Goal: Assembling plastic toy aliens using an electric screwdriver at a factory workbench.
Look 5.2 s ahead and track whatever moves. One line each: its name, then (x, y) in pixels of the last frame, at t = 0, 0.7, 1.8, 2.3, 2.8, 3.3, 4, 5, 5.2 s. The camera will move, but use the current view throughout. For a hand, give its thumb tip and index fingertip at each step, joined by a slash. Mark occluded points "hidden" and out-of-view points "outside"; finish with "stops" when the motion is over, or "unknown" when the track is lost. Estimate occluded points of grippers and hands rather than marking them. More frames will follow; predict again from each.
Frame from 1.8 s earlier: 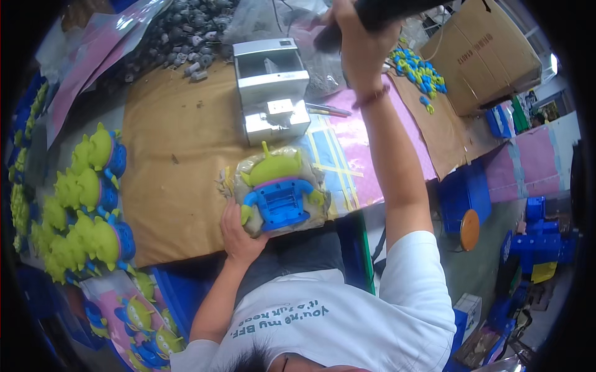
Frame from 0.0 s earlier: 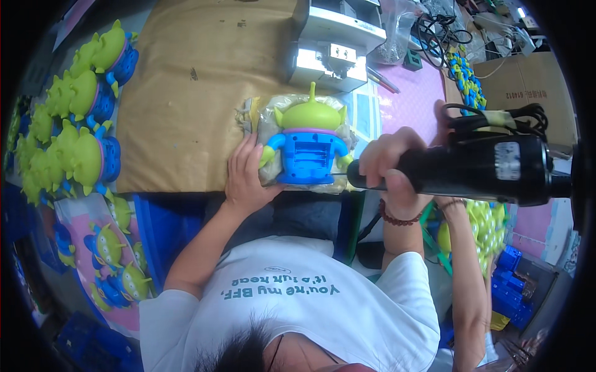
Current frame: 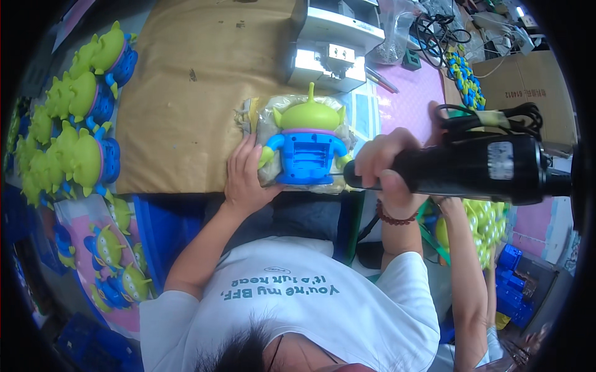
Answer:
black electric screwdriver: (452, 169) (420, 199) (399, 3) (423, 178) (386, 192) (364, 218) (447, 85) (428, 88) (482, 91)
green and blue toy alien: (307, 142) (307, 142) (307, 142) (307, 142) (307, 142) (307, 142) (309, 141) (188, 135) (171, 132)
left hand: (286, 179)/(262, 146) (280, 177)/(258, 145) (283, 180)/(263, 147) (288, 180)/(264, 147) (287, 183)/(269, 149) (287, 184)/(267, 152) (278, 161)/(266, 146) (164, 160)/(181, 145) (163, 160)/(168, 149)
right hand: (380, 178)/(383, 144) (339, 187)/(341, 171) (364, 5)/outside (330, 186)/(380, 90) (309, 220)/(340, 131) (300, 218)/(316, 176) (401, 77)/(431, 55) (406, 79)/(421, 52) (499, 99)/(479, 60)

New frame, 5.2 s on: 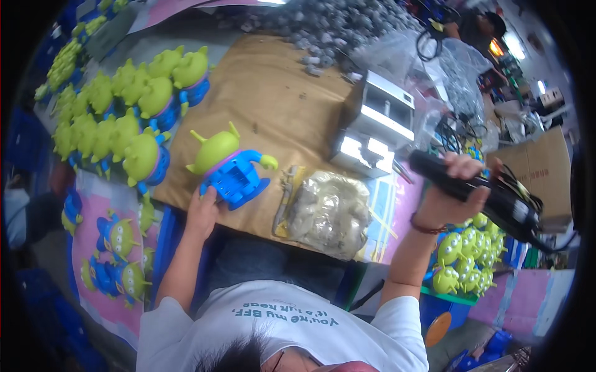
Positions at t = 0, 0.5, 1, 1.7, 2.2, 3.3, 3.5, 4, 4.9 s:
black electric screwdriver: (475, 193) (473, 195) (433, 211) (417, 203) (420, 210) (430, 108) (455, 156) (446, 206) (421, 223)
green and blue toy alien: (228, 167) (180, 121) (185, 107) stops
green and blue toy alien: (116, 234) (116, 234) (116, 234) (116, 234) (98, 214) (337, 214) (339, 213) (339, 213) (343, 206)
left hand: (210, 186)/(216, 179) (193, 138)/(185, 143) (206, 155)/(183, 146) (109, 249)/(99, 225) (99, 231)/(89, 203) (298, 255)/(307, 252) (325, 261)/(346, 245) (334, 236)/(359, 224) (346, 238)/(359, 228)
right hand: (486, 199)/(478, 169) (476, 188)/(465, 175) (442, 197)/(435, 190) (425, 190)/(417, 188) (427, 198)/(421, 192) (417, 100)/(418, 98) (448, 145)/(449, 121) (436, 214)/(454, 162) (411, 242)/(416, 213)

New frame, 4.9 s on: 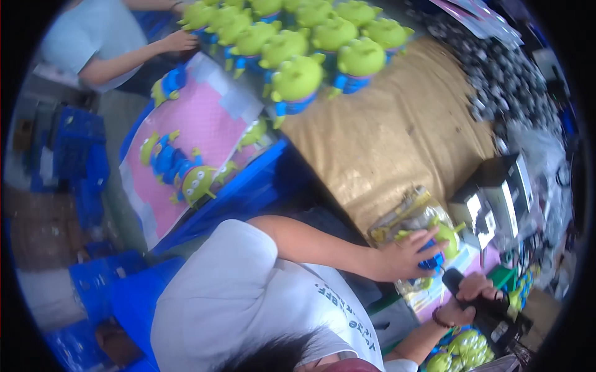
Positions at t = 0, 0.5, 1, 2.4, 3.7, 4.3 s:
black electric screwdriver: (484, 307) (537, 285) (540, 242) (494, 286) (490, 332) (463, 348)
left hand: (420, 276)/(435, 275) (401, 260)/(427, 234) (407, 243)/(419, 221) (396, 267)/(422, 221) (391, 256)/(414, 225) (392, 258)/(415, 227)
right hand: (469, 316)/(485, 296) (538, 281)/(534, 263) (546, 228)/(546, 216) (462, 287)/(493, 257) (482, 336)/(505, 295) (436, 342)/(464, 320)

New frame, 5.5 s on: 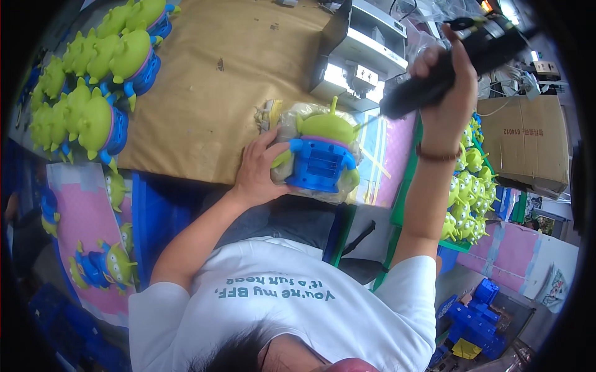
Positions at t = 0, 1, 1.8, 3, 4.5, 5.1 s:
black electric screwdriver: (452, 72) (403, 212) (428, 195) (442, 193) (433, 35) (461, 142)
green and blue toy alien: (322, 152) (322, 152) (314, 149) (403, 139) stops
green and blue toy alien: (110, 265) (110, 265) (110, 265) (110, 265) (327, 152) (324, 148)
left hand: (297, 185)/(286, 143) (291, 181)/(283, 143) (292, 148)/(281, 158) (124, 189)/(124, 179) (305, 153)/(333, 159) (323, 177)/(346, 168)
right hand: (454, 49)/(435, 30) (328, 226)/(337, 181) (351, 218)/(370, 181) (463, 202)/(446, 156) (420, 21)/(417, 12) (445, 148)/(432, 90)

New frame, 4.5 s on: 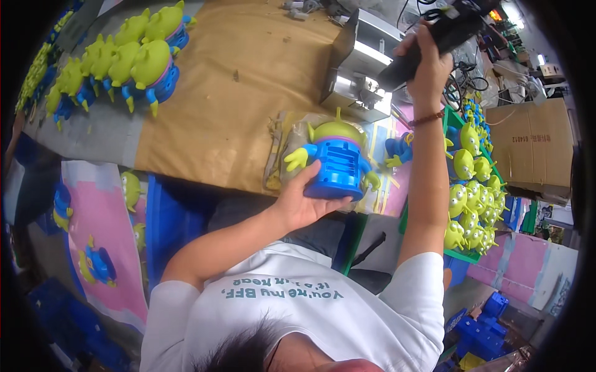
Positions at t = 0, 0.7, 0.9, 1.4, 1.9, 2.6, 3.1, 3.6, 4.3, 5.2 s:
black electric screwdriver: (433, 45) (460, 145) (440, 166) (439, 173) (458, 139) (449, 82) (417, 130) (406, 166) (465, 65) (452, 193)
left hand: (315, 161)/(341, 167) (332, 185)/(354, 176) (330, 186)/(352, 177) (332, 187)/(349, 177) (303, 172)/(292, 136) (298, 170)/(298, 144) (296, 168)/(298, 145) (295, 169)/(298, 147) (308, 199)/(284, 142) (306, 193)/(294, 150)
right hand: (420, 31)/(417, 22) (443, 151)/(431, 97) (394, 176)/(408, 129) (394, 194)/(400, 148) (450, 152)/(436, 110) (457, 64)/(430, 36) (364, 140)/(368, 89) (327, 168)/(329, 140) (434, 50)/(445, 36) (405, 206)/(431, 157)

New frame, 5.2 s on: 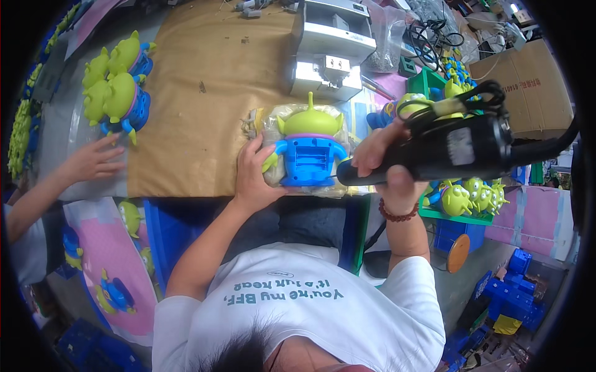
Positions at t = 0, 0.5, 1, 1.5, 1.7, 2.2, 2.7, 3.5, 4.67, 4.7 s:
black electric screwdriver: (433, 153) (422, 192) (441, 40) (389, 24) (420, 71) (384, 173) (381, 154) (508, 214) (412, 121) (413, 119)
green and blue toy alien: (309, 149) (309, 149) (309, 149) (309, 149) (309, 149) (309, 149) (297, 147) (399, 131) (354, 137) (354, 137)
left hand: (294, 185)/(270, 146) (294, 184)/(270, 147) (293, 186)/(270, 147) (293, 188)/(271, 149) (296, 187)/(274, 148) (295, 185)/(271, 147) (283, 153)/(270, 152) (381, 151)/(375, 136) (79, 234)/(67, 222) (81, 235)/(69, 223)
right hand: (382, 179)/(400, 119) (370, 219)/(373, 170) (406, 30)/(408, 15) (374, 7)/(369, 4) (375, 94)/(366, 46) (305, 185)/(295, 151) (303, 194)/(289, 164) (524, 241)/(523, 182) (423, 117)/(403, 85) (422, 119)/(403, 85)

